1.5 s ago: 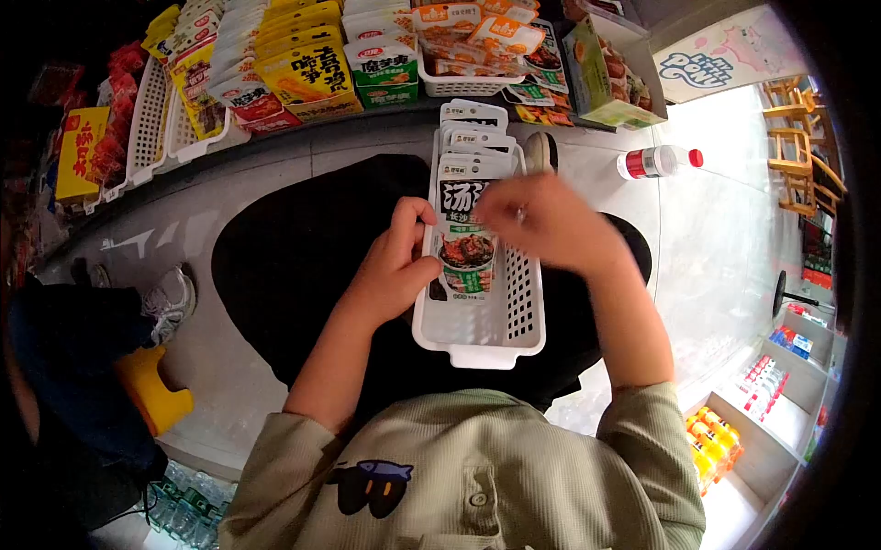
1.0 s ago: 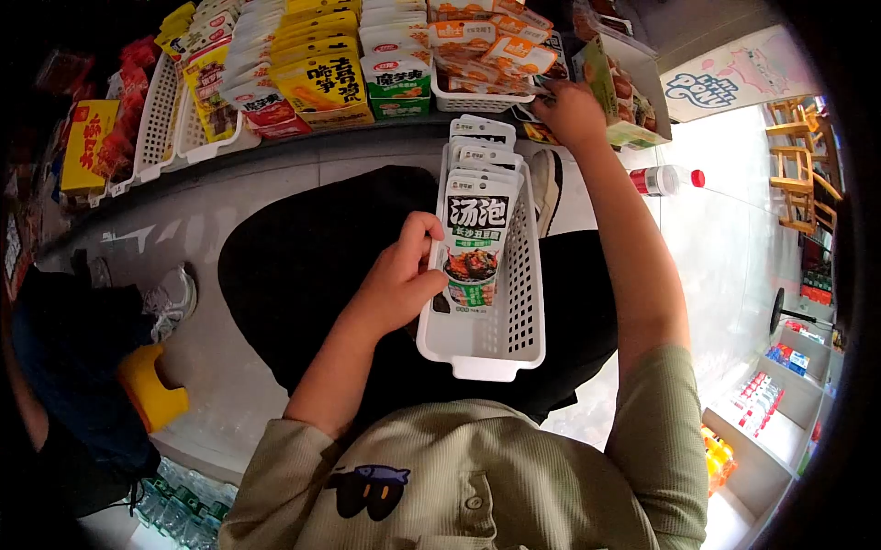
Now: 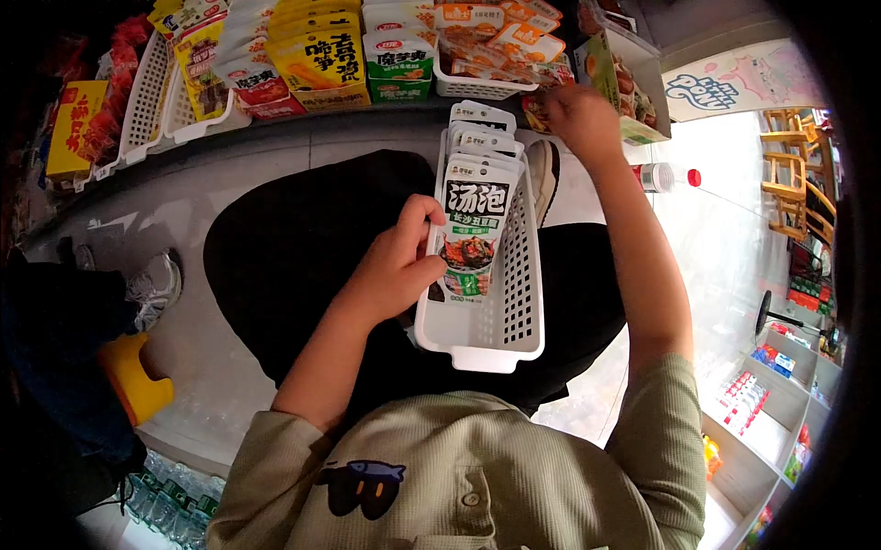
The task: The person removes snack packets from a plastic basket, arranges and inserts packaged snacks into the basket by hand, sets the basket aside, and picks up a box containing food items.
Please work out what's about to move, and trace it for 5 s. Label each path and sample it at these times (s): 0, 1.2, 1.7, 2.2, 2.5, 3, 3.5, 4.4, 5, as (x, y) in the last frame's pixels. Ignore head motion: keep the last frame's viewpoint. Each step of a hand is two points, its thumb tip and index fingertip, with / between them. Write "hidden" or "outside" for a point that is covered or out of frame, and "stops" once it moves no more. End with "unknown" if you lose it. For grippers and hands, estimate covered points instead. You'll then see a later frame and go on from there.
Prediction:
bunch of white-green tofu snack packets: (553, 80) (454, 254) (458, 267) (461, 265) (463, 269) (485, 257) (475, 244) stops
left hand: (437, 261)/(436, 222) (398, 227)/(460, 234) (431, 271)/(461, 249) (436, 276)/(460, 257) (438, 275)/(452, 259) (453, 261)/(441, 261) (439, 271)/(432, 265) stops
right hand: (551, 105)/(555, 98) (463, 358)/(446, 333) (479, 263)/(472, 232) (464, 218)/(454, 159) (482, 255)/(469, 205) (508, 239)/(479, 205) (481, 208)/(463, 187) (505, 301)/(521, 290) (510, 299)/(516, 295)

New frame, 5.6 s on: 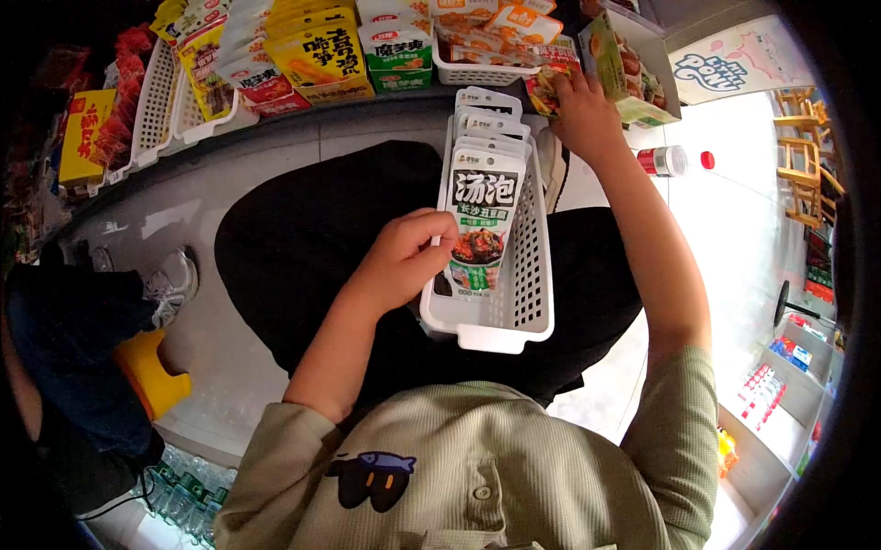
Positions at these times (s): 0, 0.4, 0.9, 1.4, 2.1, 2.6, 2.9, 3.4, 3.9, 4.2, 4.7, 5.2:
white perforated plastic basket: (493, 254) (492, 253) (492, 255) (486, 254) (489, 258) (491, 257) (492, 259) (493, 257) (491, 260) (489, 259) (483, 255) (472, 250)
bunch of white-green tofu snack packets: (480, 224) (481, 222) (481, 228) (502, 185) hidden hidden hidden (465, 187) (479, 179) (474, 184) (476, 195) (458, 238)
bunch of red konjac snack packets: (552, 77) (591, 101) (500, 198) (459, 225) (464, 235) (467, 241) (477, 255) (486, 238) (470, 271) (472, 263) (476, 270) (466, 300)
left hand: (449, 249)/(444, 248) (448, 252)/(441, 248) (442, 223)/(449, 245) (447, 230)/(469, 225) (440, 248)/(463, 231) (445, 248)/(466, 231) (446, 242)/(466, 234) (456, 237)/(446, 245) (442, 251)/(442, 244) (442, 248)/(442, 242) (435, 277)/(435, 258) (425, 318)/(425, 299)
right hand: (563, 111)/(560, 76) (608, 110)/(619, 116) (532, 264)/(535, 226) (484, 308)/(468, 271) (472, 176)/(447, 136) (462, 187)/(442, 149) (463, 189)/(455, 163) (501, 183)/(496, 172) (469, 224)/(471, 209) (485, 186)/(481, 163) (531, 222)/(542, 230) (518, 267)/(530, 262)

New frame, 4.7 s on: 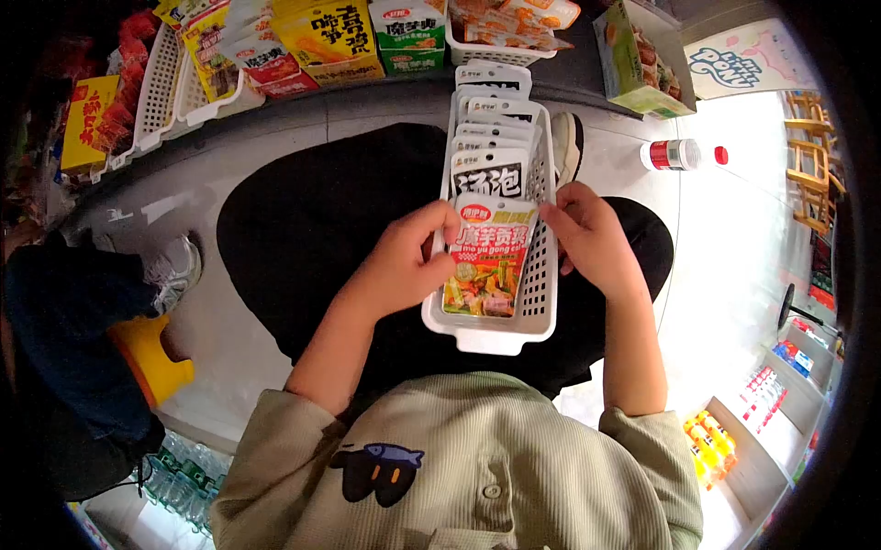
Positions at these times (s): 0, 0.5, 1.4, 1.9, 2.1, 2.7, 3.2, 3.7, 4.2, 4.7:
white perforated plastic basket: (496, 241) (485, 236) (482, 263) (483, 259) (481, 258) (482, 256) (483, 255) (485, 260) (484, 259) (552, 230)
bunch of white-green tofu snack packets: (490, 179) (471, 223) (469, 253) (468, 252) (462, 252) (471, 256) (471, 251) (471, 248) (473, 247) (543, 224)
bunch of red konjac snack packets: (489, 256) (478, 287) (465, 307) (469, 306) (464, 306) (471, 309) (471, 307) (475, 306) (473, 307) (530, 293)
left hand: (445, 263)/(446, 242) (434, 305)/(435, 286) (433, 319)/(421, 290) (433, 319)/(419, 289) (431, 319)/(417, 287) (432, 320)/(420, 290) (434, 310)/(416, 277) (437, 302)/(424, 273) (436, 304)/(443, 278) (492, 289)/(499, 265)
right hand: (546, 208)/(556, 217) (532, 254)/(544, 250) (517, 287)/(517, 277) (490, 256)/(553, 177) (473, 245)/(540, 167) (499, 152)/(513, 129) (564, 252)/(570, 208) (530, 282)/(529, 266) (511, 331)/(526, 329) (571, 321)/(574, 304)

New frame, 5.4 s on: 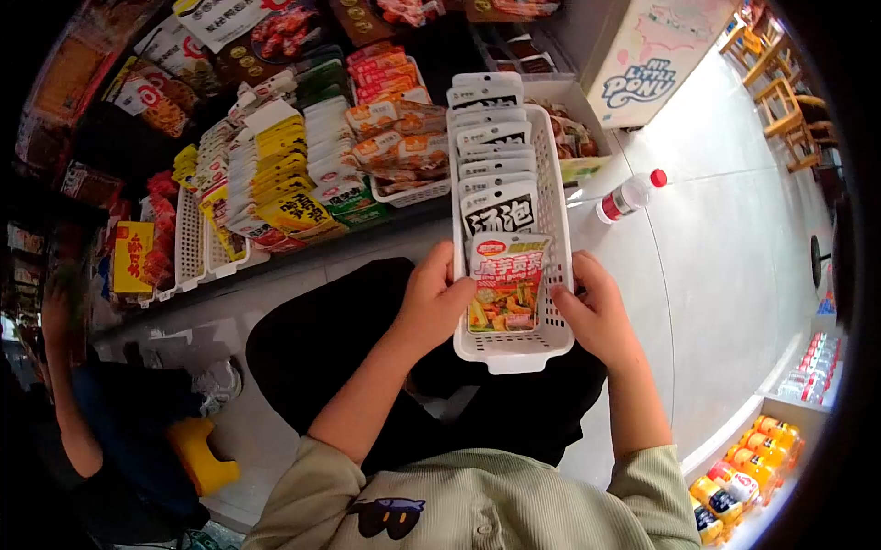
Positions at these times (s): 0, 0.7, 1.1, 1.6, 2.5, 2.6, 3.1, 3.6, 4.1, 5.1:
white perforated plastic basket: (509, 241) (514, 194) (518, 189) (507, 188) (497, 172) (494, 168) (478, 126) stops
bunch of white-green tofu snack packets: (500, 214) (504, 171) (510, 170) (496, 170) (487, 151) (483, 148) (466, 102) stops
bunch of red konjac snack packets: (505, 282) (519, 234) (523, 229) (513, 224) (505, 203) (499, 199) (482, 147) stops
left hand: (471, 279)/(474, 262) (486, 232)/(486, 215) (499, 223)/(488, 216) (488, 218)/(474, 220) (474, 194)/(464, 203) (467, 198)/(461, 206) (490, 238)/(492, 219) (480, 236)/(480, 215) (478, 260)/(480, 249) (483, 280)/(483, 273)
right hand: (557, 291)/(560, 280) (563, 228)/(561, 218) (565, 223)/(570, 220) (551, 213)/(553, 206) (548, 255)/(548, 225) (543, 248)/(543, 220) (522, 191)/(525, 175) (521, 176)/(518, 164) (521, 185)/(521, 166) (595, 134)/(599, 139)

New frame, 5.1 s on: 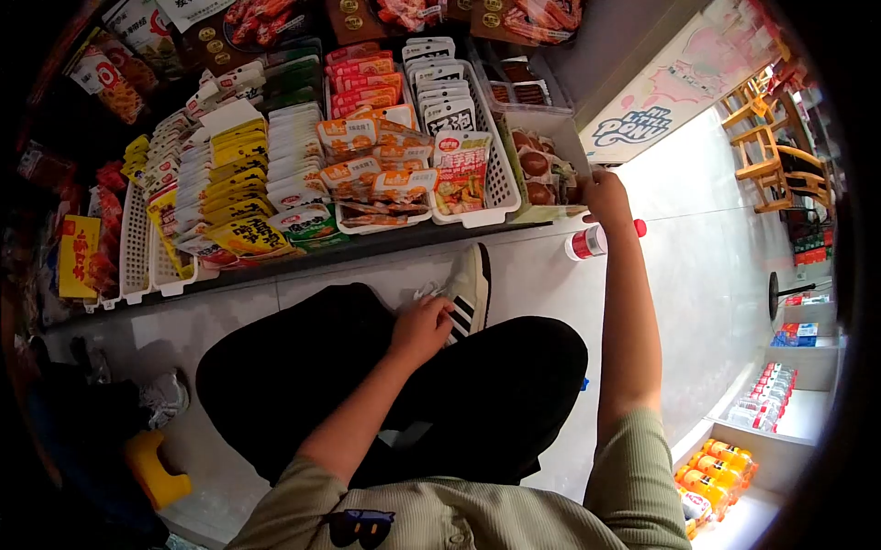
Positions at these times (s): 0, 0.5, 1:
green cardboard box of packaged eggs: (545, 166) (577, 229) (630, 335)
right hand: (582, 176)/(584, 179) (628, 249)/(625, 254) (667, 357)/(663, 353)

